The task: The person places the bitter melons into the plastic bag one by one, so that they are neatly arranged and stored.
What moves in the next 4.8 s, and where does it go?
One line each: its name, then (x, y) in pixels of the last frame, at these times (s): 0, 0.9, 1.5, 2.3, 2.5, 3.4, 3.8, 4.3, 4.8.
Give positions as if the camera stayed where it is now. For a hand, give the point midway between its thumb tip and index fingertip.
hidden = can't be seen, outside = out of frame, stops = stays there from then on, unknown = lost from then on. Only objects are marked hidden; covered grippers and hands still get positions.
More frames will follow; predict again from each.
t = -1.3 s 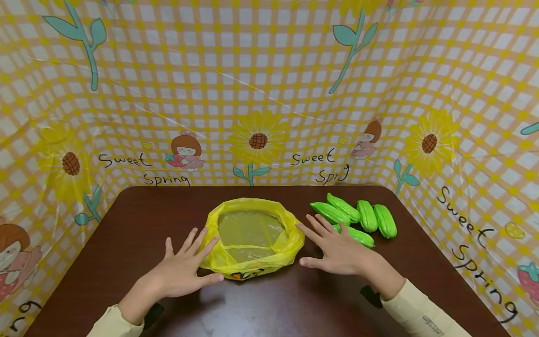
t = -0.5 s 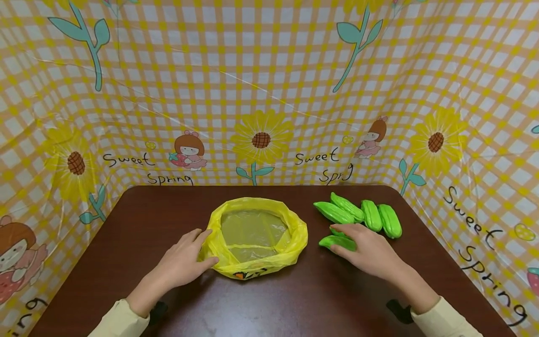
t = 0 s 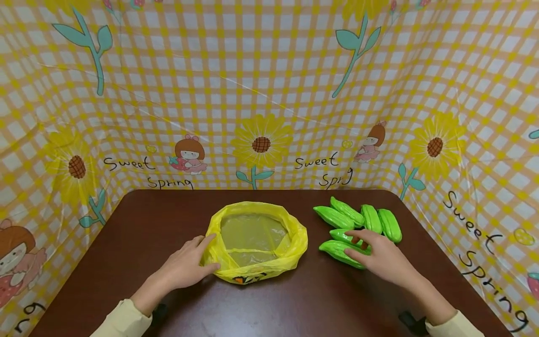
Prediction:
green bitter melon: (344, 253) (344, 253) (345, 254) (344, 253) (343, 253) (332, 236) (316, 227) (290, 220) (272, 218)
left hand: (234, 246) (235, 253) stops
right hand: (356, 240) (367, 248) (368, 252) (367, 253) (367, 252) (356, 236) (340, 227) (314, 220) (295, 218)

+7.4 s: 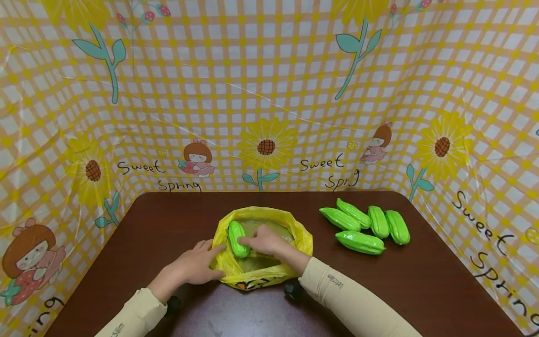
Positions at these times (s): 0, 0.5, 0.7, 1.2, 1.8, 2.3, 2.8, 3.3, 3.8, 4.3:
right hand: (262, 241) (268, 240) (274, 237) (291, 229) (328, 221) (346, 224) (361, 229) (372, 231) (379, 233) (382, 235)

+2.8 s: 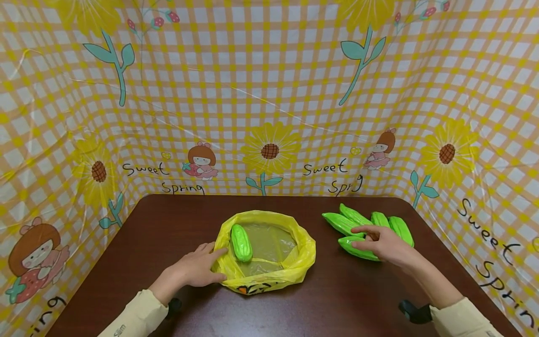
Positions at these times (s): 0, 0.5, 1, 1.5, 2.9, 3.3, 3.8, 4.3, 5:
green bitter melon: (362, 248) (362, 248) (362, 248) (362, 248) (363, 249) (362, 249) (355, 244) (342, 236) (312, 231)
right hand: (364, 235) (375, 236) (383, 239) (385, 241) (384, 249) (384, 248) (378, 244) (365, 237) (333, 231)

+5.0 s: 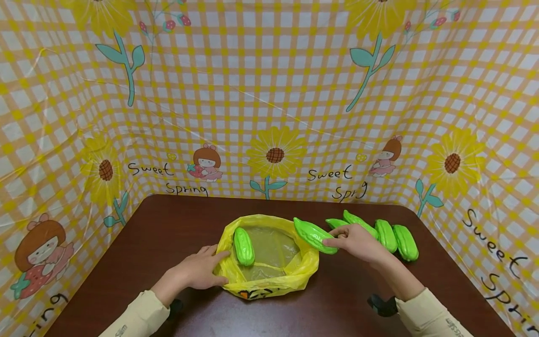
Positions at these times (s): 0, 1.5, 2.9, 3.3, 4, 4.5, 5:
green bitter melon: (316, 236) (266, 238) (257, 246) stops
right hand: (338, 237) (291, 240) (281, 250) (283, 248) (296, 234) (317, 232) (333, 228)

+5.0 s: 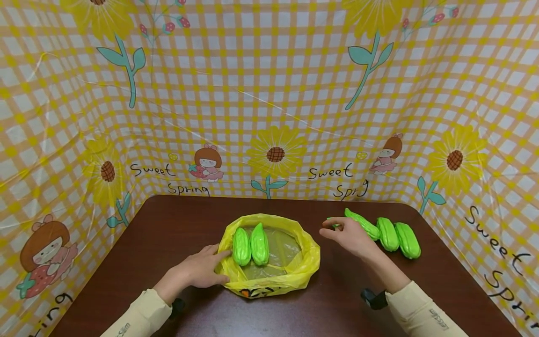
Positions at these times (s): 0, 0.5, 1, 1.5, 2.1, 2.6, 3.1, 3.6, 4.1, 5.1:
right hand: (334, 226) (348, 225) (357, 224) (363, 225) (368, 228) (369, 231) (368, 233) (368, 234) (369, 235) (359, 233)

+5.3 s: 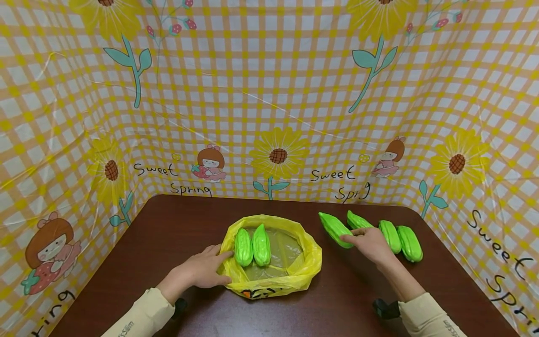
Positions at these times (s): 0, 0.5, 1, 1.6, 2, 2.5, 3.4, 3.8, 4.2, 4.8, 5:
green bitter melon: (336, 229) (328, 229) (318, 229) (308, 227) (296, 229) (284, 236) (281, 239) (280, 243) stops
right hand: (356, 235) (348, 234) (339, 234) (330, 231) (317, 233) (307, 243) (304, 243) (301, 248) stops

